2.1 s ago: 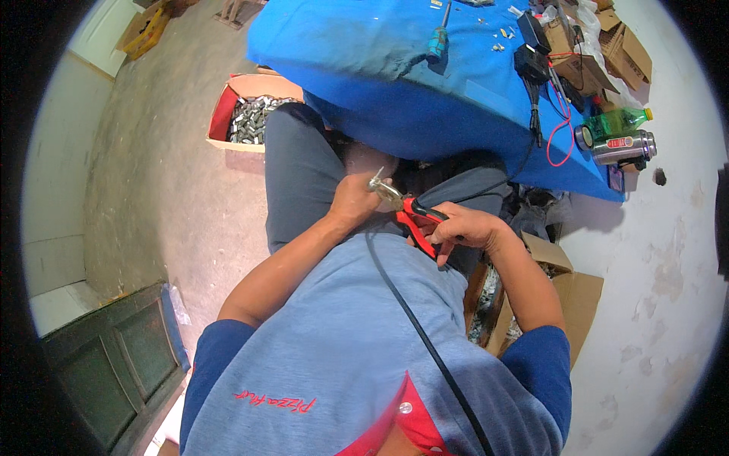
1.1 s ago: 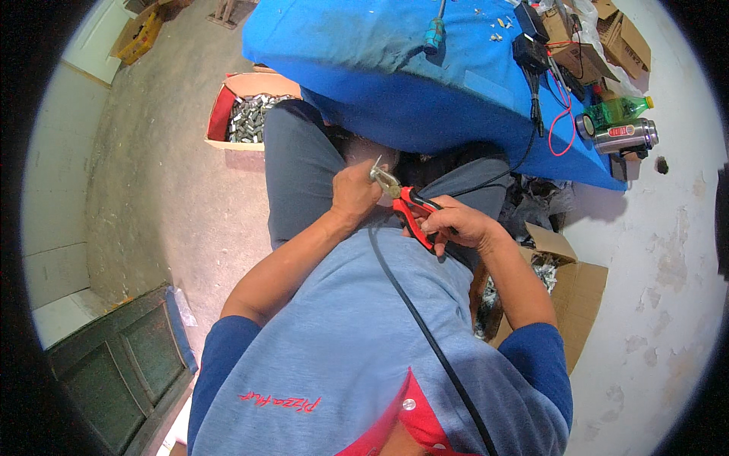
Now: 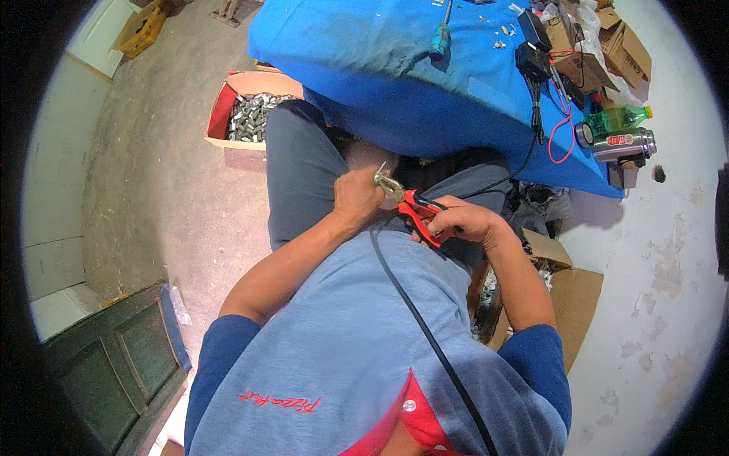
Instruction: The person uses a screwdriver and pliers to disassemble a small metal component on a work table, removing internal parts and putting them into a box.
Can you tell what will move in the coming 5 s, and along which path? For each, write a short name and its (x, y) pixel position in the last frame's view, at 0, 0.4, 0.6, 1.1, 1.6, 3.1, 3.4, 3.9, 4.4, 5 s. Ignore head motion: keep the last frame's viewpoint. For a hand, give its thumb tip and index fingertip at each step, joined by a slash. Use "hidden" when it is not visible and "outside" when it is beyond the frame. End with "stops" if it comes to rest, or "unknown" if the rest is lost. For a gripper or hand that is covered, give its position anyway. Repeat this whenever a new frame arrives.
red-handled pliers: (409, 203) (407, 203) (406, 202) (434, 169) (399, 149) (410, 141) (425, 152) (426, 147) (426, 152) (414, 158)
small silver metal component: (378, 177) (378, 177) (377, 177) (384, 180) (387, 191) (382, 190) (379, 187) (390, 190) (388, 194) (389, 200)
left hand: (386, 175)/(377, 179) (378, 180)/(377, 176) (380, 180)/(378, 176) (391, 181)/(376, 188) (396, 198)/(384, 196) (393, 196)/(383, 202) (393, 191)/(383, 192) (404, 203)/(394, 206) (402, 203)/(387, 206) (406, 208)/(394, 210)
right hand: (430, 226)/(414, 223) (425, 216)/(409, 222) (418, 216)/(408, 222) (428, 196)/(425, 188) (396, 179)/(394, 166) (414, 168)/(397, 159) (411, 176)/(405, 162) (422, 179)/(408, 160) (423, 183)/(410, 165) (421, 180)/(403, 170)

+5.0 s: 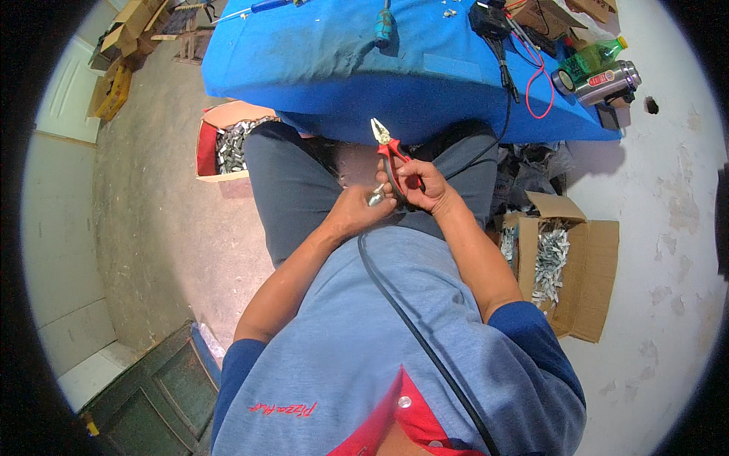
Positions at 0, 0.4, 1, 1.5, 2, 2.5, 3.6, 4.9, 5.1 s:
red-handled pliers: (390, 149) (401, 149) (411, 194) (404, 191) (403, 192) (403, 187) (410, 189) (398, 187) (397, 185)
small silver metal component: (376, 197) (370, 188) (370, 184) (370, 181) (372, 179) (367, 180) stops
left hand: (394, 201)/(384, 205) (383, 189)/(372, 195) (379, 190)/(367, 188) (377, 189)/(367, 188) (376, 190)/(365, 190) (378, 186)/(368, 188) stops
right hand: (402, 170)/(382, 164) (404, 176)/(393, 166) (432, 221)/(429, 183) (422, 216)/(420, 178) (424, 213)/(423, 188) (420, 207)/(420, 188) (427, 213)/(424, 189) (416, 207)/(410, 184) (412, 204)/(409, 185)

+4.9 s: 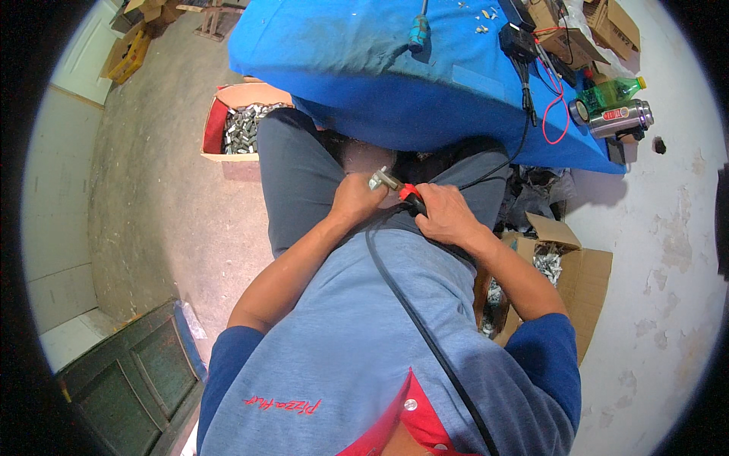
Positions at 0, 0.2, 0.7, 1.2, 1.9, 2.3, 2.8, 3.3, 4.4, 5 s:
red-handled pliers: (408, 192) (406, 189) (422, 162) (414, 165) (374, 172) (380, 168) (385, 169) (387, 173) (470, 63) (469, 65)
small silver metal component: (376, 180) (374, 179) (367, 180) (375, 187) (379, 197) (380, 197) (379, 199) (382, 200) (375, 193) (387, 186)
left hand: (383, 187)/(377, 187) (383, 184)/(377, 185) (384, 182)/(381, 190) (392, 190)/(386, 202) (395, 205)/(391, 211) (400, 203)/(399, 205) (399, 207)/(396, 210) (402, 207)/(400, 202) (393, 199)/(389, 205) (405, 193)/(400, 197)
right hand: (423, 213)/(420, 190) (419, 210)/(418, 190) (427, 188)/(417, 182) (409, 192)/(405, 183) (386, 194)/(371, 175) (389, 192)/(376, 171) (389, 195)/(381, 179) (394, 196)/(382, 176) (470, 67)/(485, 61) (386, 183)/(395, 181)

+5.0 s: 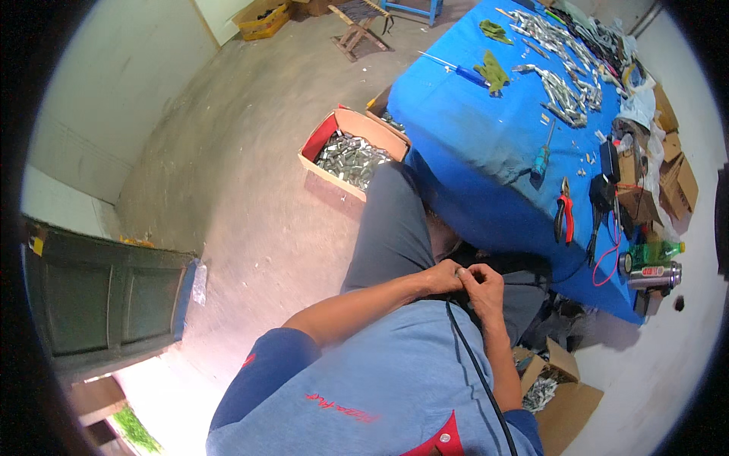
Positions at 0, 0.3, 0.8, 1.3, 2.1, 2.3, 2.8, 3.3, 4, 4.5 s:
left hand: (472, 284)/(463, 285) (475, 279)/(464, 286) (473, 265)/(463, 277) (471, 270)/(477, 270) (475, 279)/(465, 287) (474, 282)/(463, 291) (472, 281)/(462, 289) (474, 274)/(463, 286) (466, 273)/(457, 284) (456, 261)/(447, 277)
right hand: (464, 270)/(469, 272) (548, 262)/(552, 254) (471, 189)/(470, 181) (452, 249)/(447, 253) (461, 253)/(460, 269) (461, 258)/(457, 272) (462, 257)/(463, 274) (465, 254)/(459, 268) (459, 257)/(458, 270) (575, 424)/(555, 414)

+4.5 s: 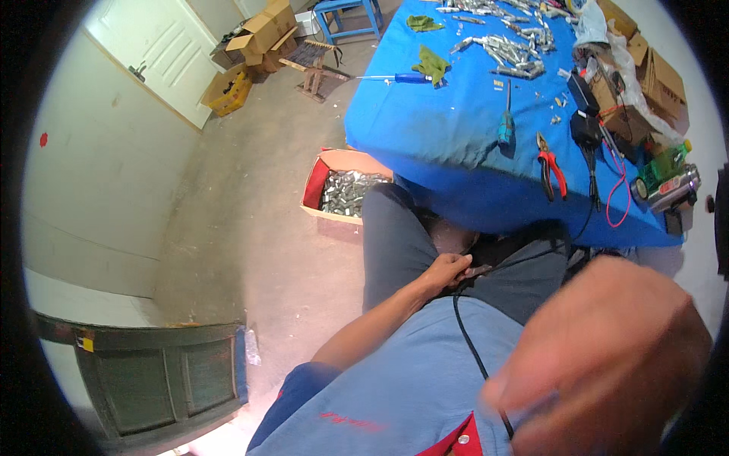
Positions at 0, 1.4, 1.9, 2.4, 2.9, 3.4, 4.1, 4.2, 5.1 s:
small silver metal component: (515, 73) (515, 73) (515, 73) (515, 73) (515, 73) (516, 74) (509, 92) (501, 104) (479, 122)
left hand: (470, 253)/(467, 271) (469, 257)/(466, 273) (443, 229)/(438, 245) (396, 202)/(389, 215) (414, 211)/(404, 218) (409, 213)/(400, 219) (409, 203)/(402, 215) (415, 195)/(406, 208) (466, 128)/(452, 131)
right hand: (537, 419)/(512, 405) (488, 371)/(488, 357) (451, 350)/(452, 336) (450, 211)/(453, 201) (550, 91)/(550, 89) (531, 85)/(532, 79) (528, 100)/(525, 93) (522, 106)/(520, 100) (491, 117)/(487, 110)

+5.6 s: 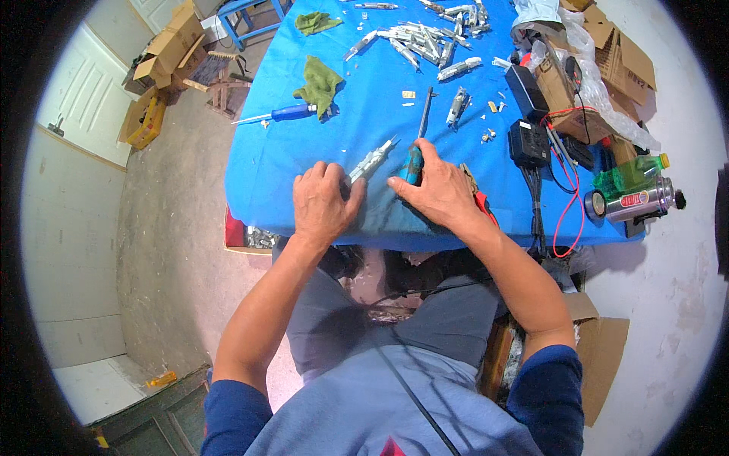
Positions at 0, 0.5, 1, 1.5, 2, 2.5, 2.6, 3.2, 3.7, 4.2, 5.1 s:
teal-handled screwdriver: (417, 153) (464, 171) (456, 214) (444, 209) (434, 207) (444, 195) (447, 196) (439, 207) (435, 194) (436, 206) (442, 203)
right hand: (397, 181)/(424, 147) (483, 189)/(464, 197) (477, 243)/(476, 214) (462, 235)/(459, 208) (455, 235)/(451, 207) (467, 212)/(462, 194) (470, 212)/(463, 200) (464, 229)/(458, 204) (461, 211)/(452, 186) (456, 222)/(453, 195) (471, 225)/(462, 199)

